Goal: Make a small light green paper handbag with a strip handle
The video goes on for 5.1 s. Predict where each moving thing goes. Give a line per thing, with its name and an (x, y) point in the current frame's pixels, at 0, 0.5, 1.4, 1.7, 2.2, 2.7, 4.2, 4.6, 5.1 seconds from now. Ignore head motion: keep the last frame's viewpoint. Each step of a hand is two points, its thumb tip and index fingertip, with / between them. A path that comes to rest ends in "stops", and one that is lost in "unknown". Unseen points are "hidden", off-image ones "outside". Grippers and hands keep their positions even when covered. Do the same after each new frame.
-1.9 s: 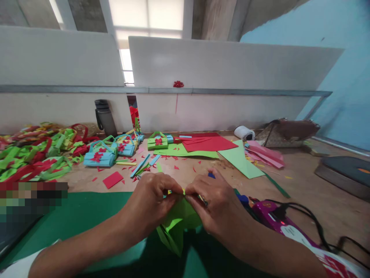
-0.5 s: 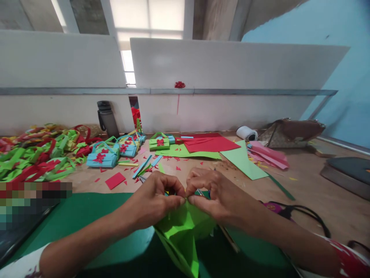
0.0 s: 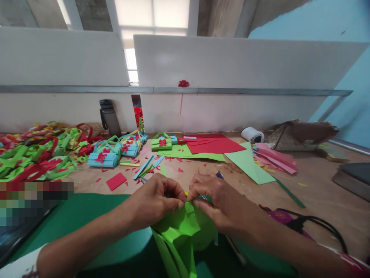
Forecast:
light green paper handbag: (182, 233) (180, 234) (174, 189) (184, 188) (180, 195) (182, 199) (180, 218) (180, 217) (185, 215)
left hand: (187, 207)/(184, 207) (185, 200)/(183, 209) (151, 172)/(152, 184) (153, 179)/(154, 187) (160, 189)/(164, 175) (161, 195)/(160, 188) (189, 200)/(173, 204) (195, 202)/(174, 204) (192, 210)/(183, 216)
right hand: (195, 202)/(192, 212) (191, 199)/(189, 208) (208, 183)/(196, 167) (207, 192)/(201, 183) (201, 202)/(191, 190) (200, 190)/(194, 191) (194, 203)/(203, 206) (195, 204)/(203, 210) (191, 211)/(190, 217)

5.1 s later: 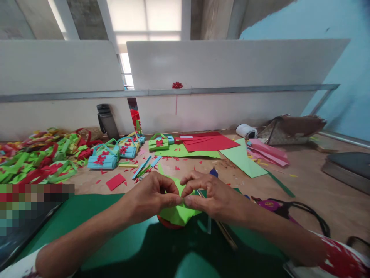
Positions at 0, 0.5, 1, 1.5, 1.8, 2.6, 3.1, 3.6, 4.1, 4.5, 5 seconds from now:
light green paper handbag: (178, 205) (175, 201) (175, 205) (174, 193) (178, 189) (188, 176) (187, 185) (174, 170) (174, 172) (175, 175) (173, 169)
left hand: (184, 200)/(177, 207) (180, 193)/(170, 198) (184, 199)/(182, 203) (168, 182)/(175, 188) (166, 182)/(168, 193) (169, 199)/(175, 161) (176, 182)/(179, 176) (165, 168)/(168, 164) (165, 171)/(170, 169) (168, 179)/(173, 167) (166, 174)/(168, 163)
right hand: (184, 201)/(182, 207) (190, 197)/(193, 202) (186, 195)/(194, 202) (188, 187)/(197, 194) (186, 180)/(193, 189) (197, 158)/(203, 169) (199, 158)/(205, 173) (196, 163)/(194, 165) (191, 180)/(192, 183) (189, 182)/(188, 182) (185, 182)/(180, 174)

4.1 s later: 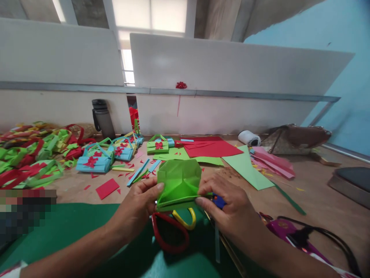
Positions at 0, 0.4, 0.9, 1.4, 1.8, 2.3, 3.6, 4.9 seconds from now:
light green paper handbag: (178, 185) (180, 188) (177, 182) (181, 181) (175, 198) (176, 206) (179, 219) (175, 238)
left hand: (167, 184)/(173, 180) (172, 195)/(176, 178) (169, 188)/(170, 172) (159, 181)/(177, 177) (166, 188)/(186, 188) unknown
right hand: (198, 196)/(201, 202) (196, 199)/(196, 199) (193, 201)/(186, 189) (199, 195)/(190, 181) (194, 202)/(184, 192) (177, 238)/(180, 240) (186, 253)/(170, 259) (168, 277)/(173, 275)

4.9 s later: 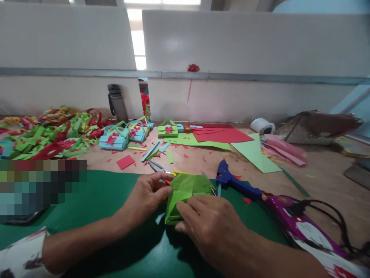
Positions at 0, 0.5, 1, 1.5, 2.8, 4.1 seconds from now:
light green paper handbag: (185, 196) (192, 210) (193, 211) (186, 208) (197, 197) (195, 193)
left hand: (177, 189)/(176, 183) (181, 191)/(184, 192) (188, 188)/(188, 196) (189, 186)/(191, 192) (185, 175)/(186, 186) (196, 190)/(202, 171)
right hand: (179, 218)/(182, 218) (193, 187)/(193, 192) (195, 182)/(193, 190) (196, 193)/(185, 186) (208, 177)/(202, 192) (204, 181)/(196, 190)

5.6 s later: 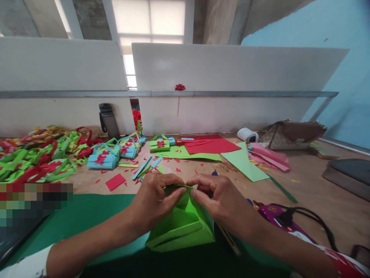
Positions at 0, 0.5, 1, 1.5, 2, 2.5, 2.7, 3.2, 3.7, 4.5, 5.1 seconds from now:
light green paper handbag: (182, 222) (181, 219) (185, 214) (187, 217) (188, 221) (195, 219) (189, 217) (181, 199) (181, 205) (183, 212) (183, 212)
left hand: (184, 189)/(188, 191) (181, 188)/(182, 200) (180, 186)/(183, 195) (179, 198)/(192, 194) (180, 204)/(191, 200) (183, 216)/(191, 204) (181, 199)/(189, 190) (159, 186)/(169, 172) (164, 192)/(176, 183) (166, 192)/(177, 186) (157, 194)/(164, 195)
right hand: (193, 191)/(181, 193) (192, 194)/(197, 200) (191, 190)/(206, 202) (194, 188)/(208, 201) (193, 192)/(196, 206) (188, 190)/(193, 209) (192, 186)/(192, 202) (198, 175)/(198, 190) (193, 181)/(184, 180) (196, 186)/(184, 182) (203, 188)/(195, 197)

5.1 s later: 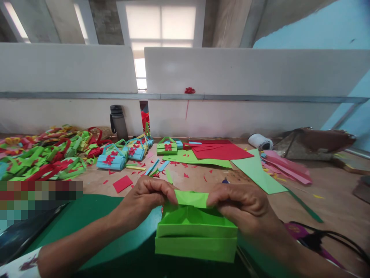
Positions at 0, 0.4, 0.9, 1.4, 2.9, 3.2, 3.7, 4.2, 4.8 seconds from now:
light green paper handbag: (195, 227) (189, 229) (187, 234) (190, 241) (187, 231) (189, 229) (192, 234) (192, 235) (194, 213)
left hand: (166, 204)/(175, 205) (180, 213)/(193, 197) (188, 213)/(191, 208) (180, 214)/(190, 208) (188, 210)/(187, 203) (186, 206)/(187, 200) (187, 213)/(197, 209) (187, 211)/(194, 214) (176, 197)/(166, 167)
right hand: (217, 201)/(209, 211) (209, 207)/(198, 212) (201, 213)/(184, 208) (203, 216)/(186, 213) (210, 220)/(193, 224) (199, 218)/(198, 224) (196, 214)/(197, 222) (197, 213)/(200, 226) (206, 194)/(215, 214)

